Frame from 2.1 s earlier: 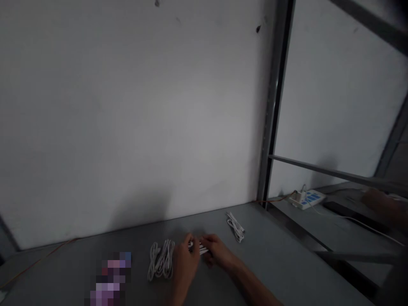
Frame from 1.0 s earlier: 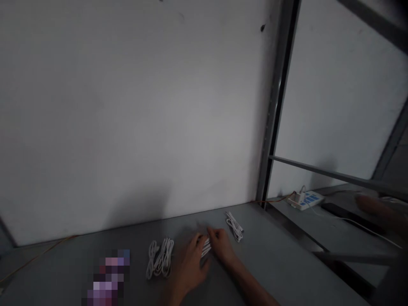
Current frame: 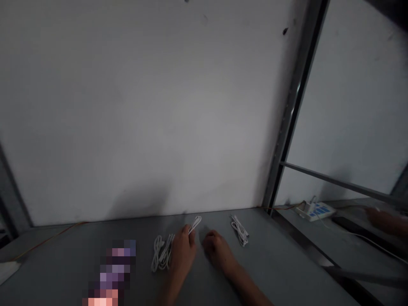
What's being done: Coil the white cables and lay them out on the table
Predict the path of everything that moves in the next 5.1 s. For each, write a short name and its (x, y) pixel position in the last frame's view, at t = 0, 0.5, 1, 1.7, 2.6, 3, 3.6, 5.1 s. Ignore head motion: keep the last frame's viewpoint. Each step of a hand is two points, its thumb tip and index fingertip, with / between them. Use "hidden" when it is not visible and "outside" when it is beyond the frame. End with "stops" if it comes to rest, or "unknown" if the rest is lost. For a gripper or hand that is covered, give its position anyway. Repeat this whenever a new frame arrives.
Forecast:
coiled white cable: (193, 228) (192, 226) (207, 232) (207, 230) (207, 230) (207, 230) (207, 234) (206, 242)
left hand: (191, 230)/(193, 230) (193, 229)/(195, 231) (206, 236)/(209, 237) (205, 233)/(206, 225) (204, 236)/(205, 224) (203, 232)/(203, 226) (207, 232)/(208, 231) (210, 236)/(210, 236)
right hand: (210, 248)/(202, 249) (211, 243)/(205, 241) (208, 232)/(209, 239) (203, 235)/(203, 240) (207, 230)/(208, 242) (206, 229)/(207, 243) (207, 228)/(206, 238) (204, 230)/(204, 242)

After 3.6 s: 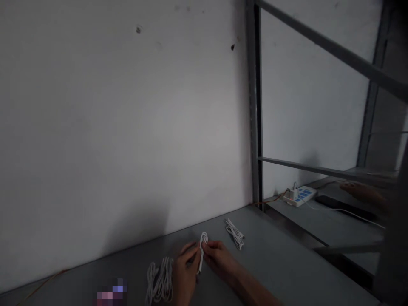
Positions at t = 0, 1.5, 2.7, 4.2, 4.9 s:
left hand: (201, 249)/(203, 247) (205, 252)/(206, 250) (201, 262)/(206, 249) (203, 251)/(204, 249) (203, 252)/(204, 254)
right hand: (201, 244)/(202, 255) (199, 247)/(202, 259) (203, 266)/(198, 261) (199, 248)/(201, 251) (202, 248)/(205, 248)

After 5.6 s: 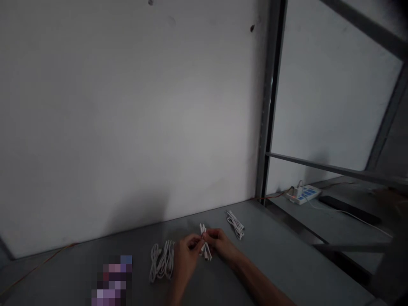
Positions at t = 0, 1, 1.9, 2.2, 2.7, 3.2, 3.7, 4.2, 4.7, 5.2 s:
coiled white cable: (205, 241) (208, 241) (205, 244) (204, 245) (207, 240) (210, 232) (209, 240) (208, 237) (206, 241) (206, 236)
right hand: (203, 233)/(203, 245) (202, 232)/(205, 242) (205, 243)/(195, 238) (203, 256)/(197, 243) (199, 241)/(203, 247) unknown

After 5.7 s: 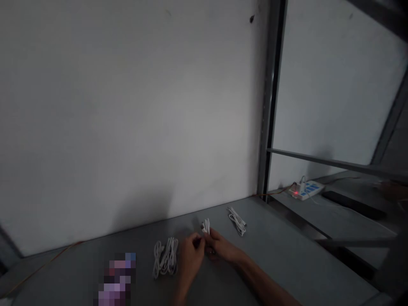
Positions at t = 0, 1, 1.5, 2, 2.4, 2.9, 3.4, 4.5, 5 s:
left hand: (204, 238)/(205, 247) (202, 237)/(205, 246) (206, 238)/(208, 240) (205, 239)/(210, 240) (205, 241)/(210, 245) (203, 238)/(204, 244) (204, 235)/(206, 240) (203, 234)/(205, 237) (201, 234)/(205, 242)

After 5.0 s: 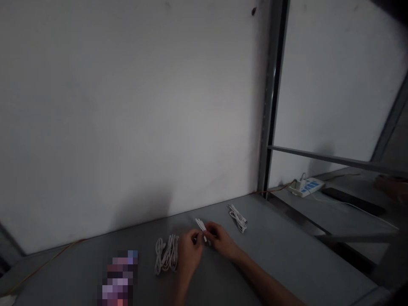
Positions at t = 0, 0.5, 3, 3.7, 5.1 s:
right hand: (202, 232)/(204, 237) (203, 232)/(204, 238) (205, 226)/(205, 237) (204, 228)/(205, 235) (208, 221)/(201, 232)

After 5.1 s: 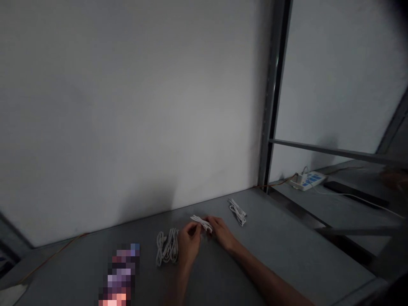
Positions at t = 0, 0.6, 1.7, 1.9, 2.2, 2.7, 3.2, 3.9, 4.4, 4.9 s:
coiled white cable: (202, 224) (203, 224) (209, 232) (206, 227) (207, 227) (212, 230) (207, 225) (206, 227) (209, 231) (205, 231)
left hand: (202, 223)/(205, 228) (206, 224)/(206, 231) (208, 233)/(208, 243) (207, 226)/(208, 235) (206, 225)/(207, 235) (211, 229)/(213, 237) (209, 227)/(209, 238) (207, 225)/(206, 236) (204, 228)/(205, 237) (200, 230)/(203, 236)
right hand: (207, 215)/(201, 225) (203, 225)/(202, 231) (209, 224)/(214, 234) (208, 222)/(206, 224) (205, 228)/(209, 233) (208, 224)/(210, 231) (206, 226)/(210, 233) (209, 231)/(201, 221) (204, 225)/(207, 223) (206, 229)/(203, 227)

